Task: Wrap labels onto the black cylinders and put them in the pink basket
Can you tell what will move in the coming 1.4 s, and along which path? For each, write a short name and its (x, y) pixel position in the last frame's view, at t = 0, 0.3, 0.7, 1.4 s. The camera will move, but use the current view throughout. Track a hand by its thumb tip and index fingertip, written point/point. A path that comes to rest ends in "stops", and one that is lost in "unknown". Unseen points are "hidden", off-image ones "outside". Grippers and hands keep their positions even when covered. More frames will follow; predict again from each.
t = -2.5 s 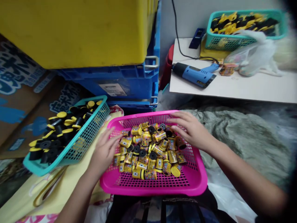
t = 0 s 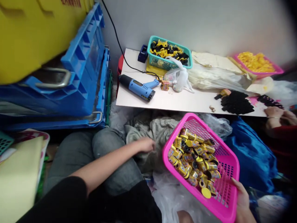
pink plastic basket: (202, 166) (218, 151) (201, 147) (184, 157)
grey-green woven sack: (148, 139) (162, 161) (157, 156) (146, 163)
pile of labelled cylinders: (194, 161) (211, 146) (194, 144) (168, 155)
left hand: (154, 156)/(157, 156) (168, 157)/(166, 155) (157, 144)/(155, 141) (122, 136)/(133, 138)
right hand: (230, 176)/(222, 170) (239, 174)/(231, 167) (228, 165)/(223, 157) (189, 142)/(192, 127)

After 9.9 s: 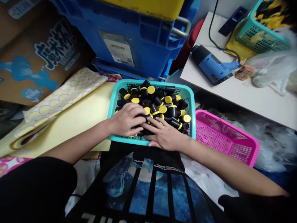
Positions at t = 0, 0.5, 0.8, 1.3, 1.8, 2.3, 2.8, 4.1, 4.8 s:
teal basket of black cylinders: (152, 113) (152, 113) (152, 113) (152, 113) (152, 113) (152, 113) (152, 113) (152, 113) (137, 114)
left hand: (141, 128)/(145, 123) (141, 143)/(139, 140) (140, 145)/(139, 139) (149, 143)/(150, 140) (141, 134)/(146, 134) (143, 118)/(152, 106) (136, 106)/(143, 103) (143, 115)/(148, 114) (186, 146)/(188, 136)
right hand: (150, 145)/(146, 136) (150, 138)/(146, 132) (154, 138)/(154, 136) (173, 129)/(169, 128) (181, 129)/(173, 132) (155, 123)/(153, 108) (143, 106)/(141, 95) (157, 107)/(147, 112) (199, 112)/(190, 120)

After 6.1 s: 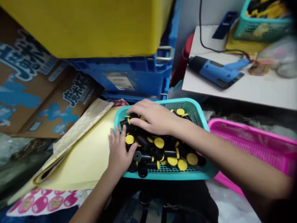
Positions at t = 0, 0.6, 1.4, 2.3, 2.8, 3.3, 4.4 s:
stack of orange labels: hidden hidden hidden (257, 50) (260, 54) (240, 45) (170, 146)
left hand: (136, 142)/(125, 127) (170, 135)/(164, 123) (177, 140)/(174, 130) unknown
right hand: (131, 123)/(128, 116) (144, 111)/(148, 114) (132, 135)/(135, 139) (252, 50)/(256, 51) (255, 47)/(259, 48) (245, 46)/(235, 50) (164, 147)/(158, 133)

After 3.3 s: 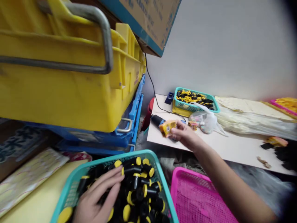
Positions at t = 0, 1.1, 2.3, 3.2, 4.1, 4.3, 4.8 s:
stack of orange labels: (168, 128) outside outside outside outside stops
left hand: (118, 189)/(122, 180) outside outside outside (87, 222)/(92, 209) outside/(92, 213) outside/(93, 214)
right hand: (170, 131)/(169, 127) outside outside outside outside/(123, 205) outside/(117, 216) outside/(116, 219)

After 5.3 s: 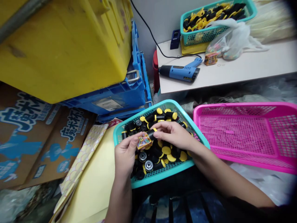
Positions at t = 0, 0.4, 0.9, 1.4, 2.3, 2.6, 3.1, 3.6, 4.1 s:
orange sleeve label: (144, 141) (146, 145) (157, 142) (150, 135) (142, 128) stops
black cylinder with yellow cap: (149, 136) (150, 143) (159, 141) hidden hidden hidden hidden hidden hidden
black cylinder with yellow cap: hidden hidden hidden hidden hidden hidden (155, 131) (153, 137) (151, 144)
left hand: (139, 136)/(140, 134) (155, 147)/(149, 137) (149, 144)/(146, 127) (143, 138)/(143, 139) (140, 134)/(135, 128) (136, 137)/(133, 136) (138, 138)/(139, 135) (145, 140)/(144, 135) (155, 149)/(150, 139)
right hand: (152, 135)/(150, 131) (153, 134)/(143, 134) (169, 144)/(165, 134) (165, 127)/(164, 125) (161, 137)/(162, 130) (158, 128)/(158, 128) (158, 131)/(155, 123) (154, 142)/(155, 133) (155, 138)/(148, 139)

